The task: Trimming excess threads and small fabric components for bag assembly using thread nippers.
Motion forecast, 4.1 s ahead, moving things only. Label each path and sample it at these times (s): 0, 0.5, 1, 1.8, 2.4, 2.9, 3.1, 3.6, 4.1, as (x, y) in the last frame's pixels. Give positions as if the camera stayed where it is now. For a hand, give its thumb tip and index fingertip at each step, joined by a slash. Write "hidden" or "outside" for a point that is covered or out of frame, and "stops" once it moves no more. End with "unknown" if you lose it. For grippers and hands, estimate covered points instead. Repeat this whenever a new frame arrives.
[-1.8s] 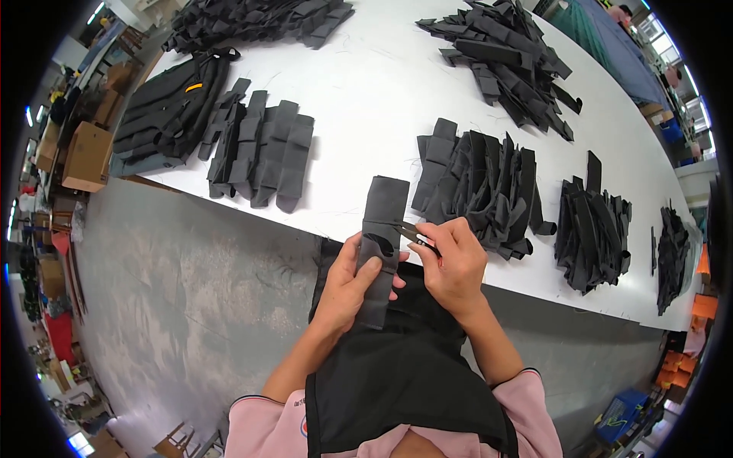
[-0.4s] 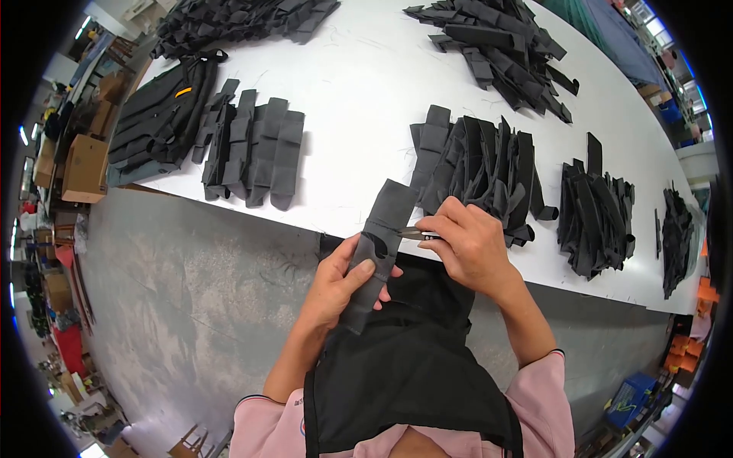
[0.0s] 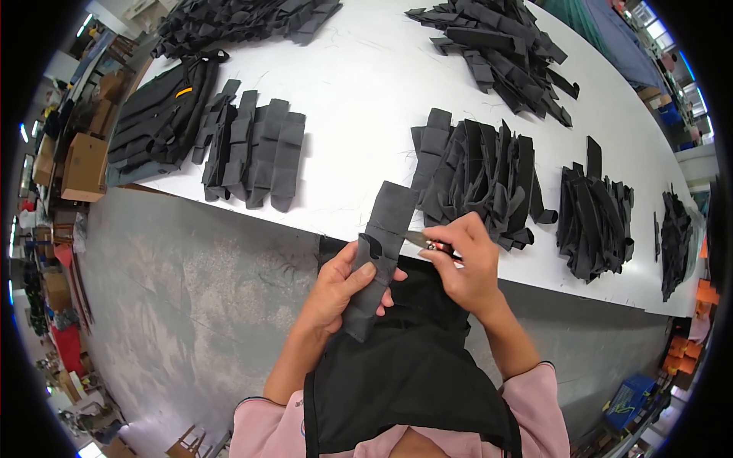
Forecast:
dark grey webbing strap with loops: (379, 259) (385, 253) (388, 252) (388, 256) (346, 208) (347, 207) (349, 207) stops
thread nippers: (432, 244) (411, 243) (400, 243) (406, 242) (408, 284) (402, 282) (398, 273) (394, 279) (383, 282)
left hand: (375, 263)/(385, 250) (382, 267)/(377, 233) (386, 269)/(379, 237) (387, 266)/(386, 243) (333, 197)/(350, 198) (334, 194)/(351, 196) stops
right hand: (427, 248)/(428, 235) (410, 247)/(412, 227) (418, 250)/(403, 231) (407, 248)/(403, 231) (408, 291)/(406, 273) (408, 288)/(402, 276) (405, 280)/(403, 266) (396, 286)/(391, 271) (387, 287)/(380, 274)

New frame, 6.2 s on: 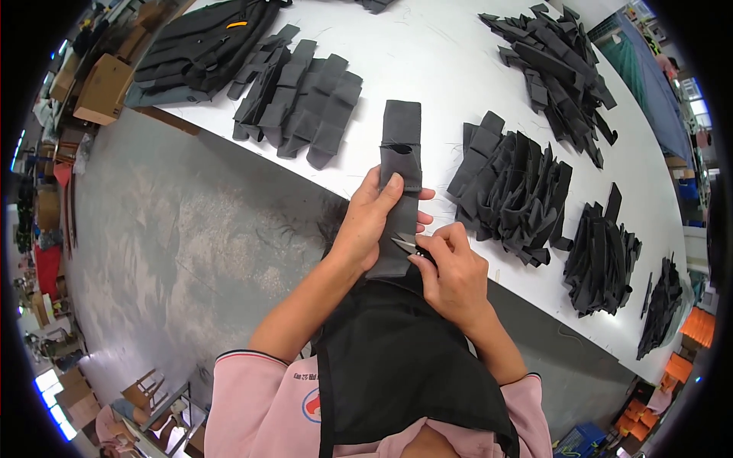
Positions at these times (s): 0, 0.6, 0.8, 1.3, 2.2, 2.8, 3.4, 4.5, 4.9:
dark grey webbing strap with loops: (401, 189) (403, 193) (411, 212) (427, 236) (408, 234) (407, 233) (412, 238) (413, 246) (391, 231)
thread nippers: (416, 250) (434, 254) (451, 257) (488, 208) (455, 253) (452, 258) (456, 255) (448, 251) (434, 290)
left hand: (398, 172)/(406, 171) (393, 172)/(409, 179) (397, 186)/(411, 181) (416, 255)/(416, 235) (418, 245)/(406, 235) (413, 243)/(412, 229) (420, 255)/(417, 235) (422, 276)/(415, 245) (396, 178)/(402, 201)
right hand: (415, 257)/(421, 242) (427, 259)/(437, 245) (434, 253)/(444, 227) (472, 196)/(467, 202) (446, 259)/(458, 243) (443, 261)/(455, 247) (448, 259)/(458, 248) (438, 256)/(449, 247) (412, 295)/(424, 266)

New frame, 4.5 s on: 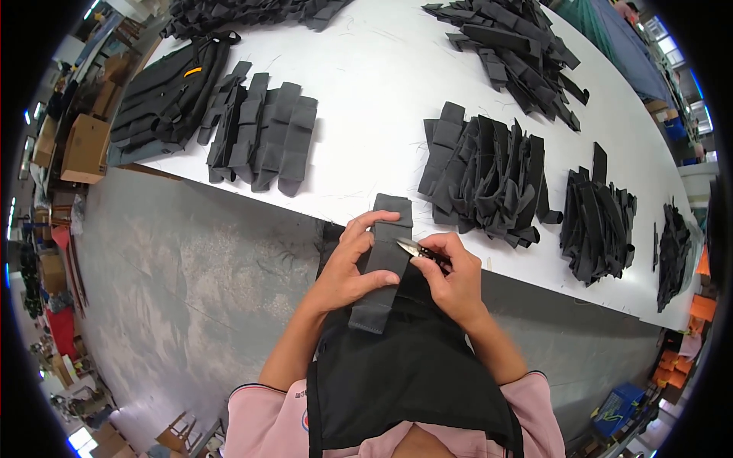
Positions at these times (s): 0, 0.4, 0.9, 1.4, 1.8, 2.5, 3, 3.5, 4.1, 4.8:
dark grey webbing strap with loops: (386, 254) (367, 243) (391, 233) (383, 235) (386, 239) (387, 240) (392, 243) stops
thread nippers: (423, 252) (414, 293) (432, 241) (439, 245) (426, 242) (420, 245) (421, 252) (428, 250) (427, 248) (423, 254)
left hand: (399, 282)/(389, 252) (360, 191)/(372, 212) (386, 248)/(383, 222) (381, 236)/(379, 231) (385, 242)/(383, 235) (392, 249)/(384, 235) (396, 253)/(391, 239) (396, 254)/(392, 238) (397, 259)/(394, 242) (397, 253)/(392, 239)
right hand: (414, 259)/(423, 248) (395, 301)/(399, 272) (409, 246)/(412, 247) (431, 251)/(441, 237) (423, 247)/(430, 236) (415, 249)/(420, 232) (418, 256)/(424, 242) (422, 254)/(428, 239) (423, 251)/(428, 238) (415, 256)/(424, 239)

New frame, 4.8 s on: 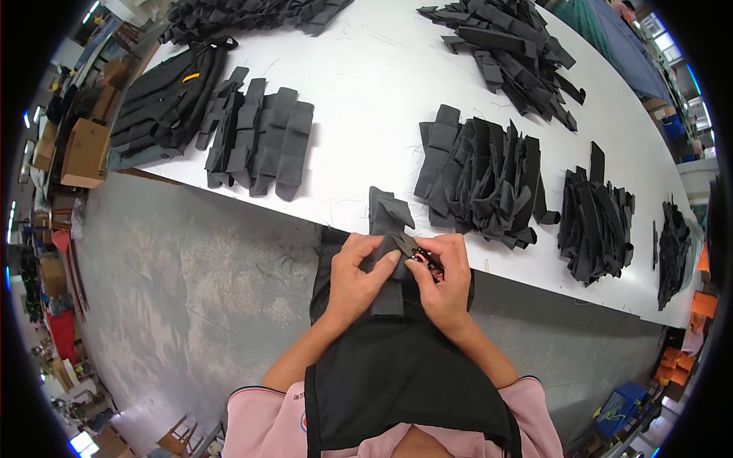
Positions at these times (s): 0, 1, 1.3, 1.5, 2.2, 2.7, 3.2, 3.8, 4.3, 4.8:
dark grey webbing strap with loops: (389, 246) (395, 251) (395, 253) (395, 252) (395, 257) (384, 255) (377, 253) (379, 257) stops
thread nippers: (419, 256) (419, 250) (419, 253) (423, 250) (415, 280) (442, 253) (424, 272) (419, 275) (422, 278) (406, 277)
left hand: (394, 256)/(389, 242) (398, 255)/(400, 248) (396, 258)/(398, 250) (397, 257)/(398, 250) (392, 242)/(380, 263) (378, 235)/(386, 239) (372, 230)/(380, 228) (374, 231)/(381, 235) (375, 235)/(381, 240) (375, 234)/(372, 251)
right hand: (412, 259)/(420, 242) (419, 257)/(422, 237) (419, 258)/(420, 240) (422, 258)/(424, 240) (408, 275)/(411, 248) (424, 255)/(431, 239) (417, 278)/(424, 260) (415, 279)/(420, 263) (417, 282)/(421, 267) (412, 283)/(413, 266)

